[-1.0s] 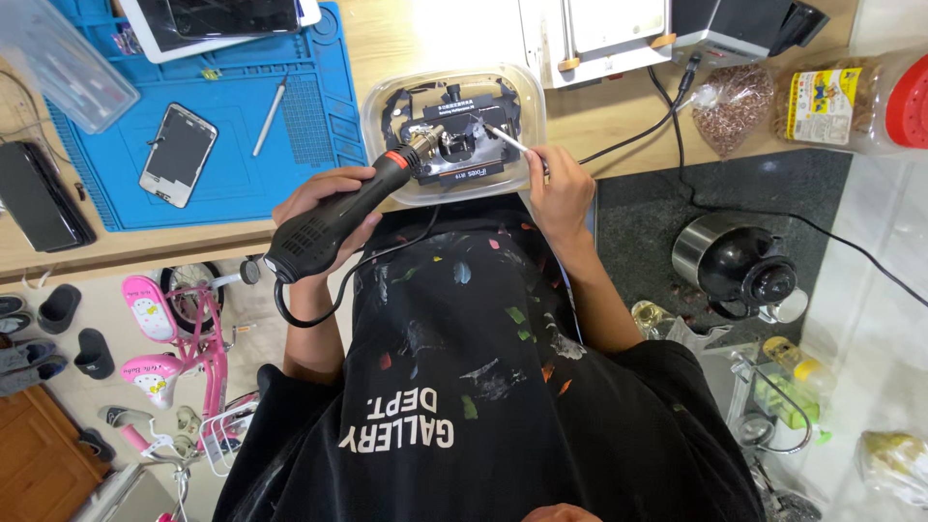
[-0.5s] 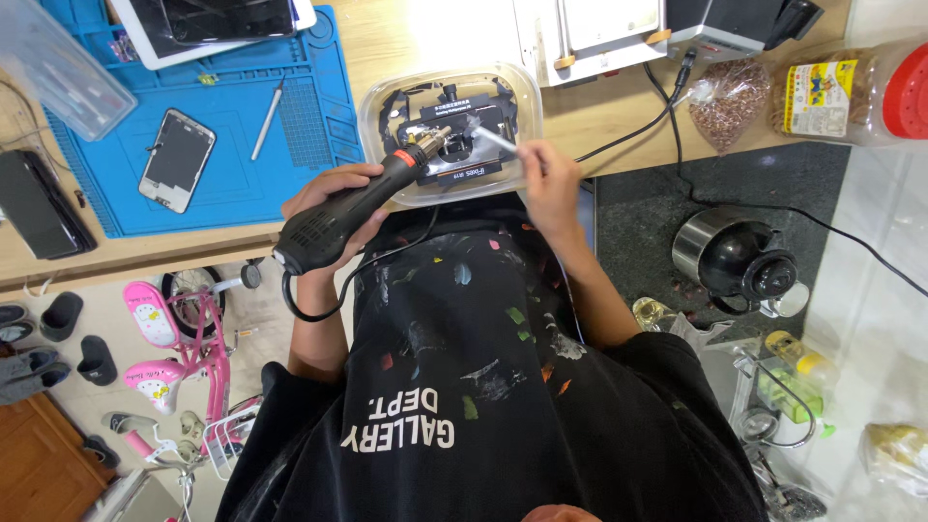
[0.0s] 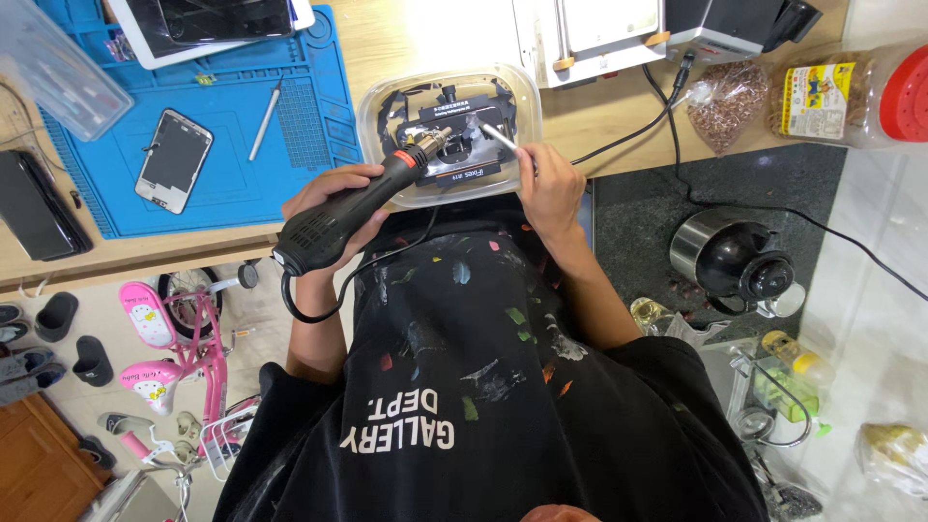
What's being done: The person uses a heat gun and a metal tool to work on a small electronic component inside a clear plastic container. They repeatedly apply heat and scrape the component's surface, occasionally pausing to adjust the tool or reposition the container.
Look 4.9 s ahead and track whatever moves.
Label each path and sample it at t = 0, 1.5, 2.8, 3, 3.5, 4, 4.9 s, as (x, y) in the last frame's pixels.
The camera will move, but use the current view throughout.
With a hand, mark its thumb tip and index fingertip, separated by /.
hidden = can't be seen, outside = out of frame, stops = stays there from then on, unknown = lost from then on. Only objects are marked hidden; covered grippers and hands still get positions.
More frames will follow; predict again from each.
black heat gun with orange ring: (351, 207) (351, 204) (333, 198) stops
thin silver scraping tool: (506, 142) (507, 125) (497, 105) (495, 108) (488, 105) stops
left hand: (390, 207)/(366, 180) (390, 204)/(363, 177) (365, 200)/(338, 175) stops
right hand: (520, 149)/(524, 151) (523, 128)/(530, 122) (516, 104)/(518, 102) (509, 108)/(512, 103) (502, 104)/(510, 101) (499, 101)/(509, 102) (498, 98)/(508, 93)

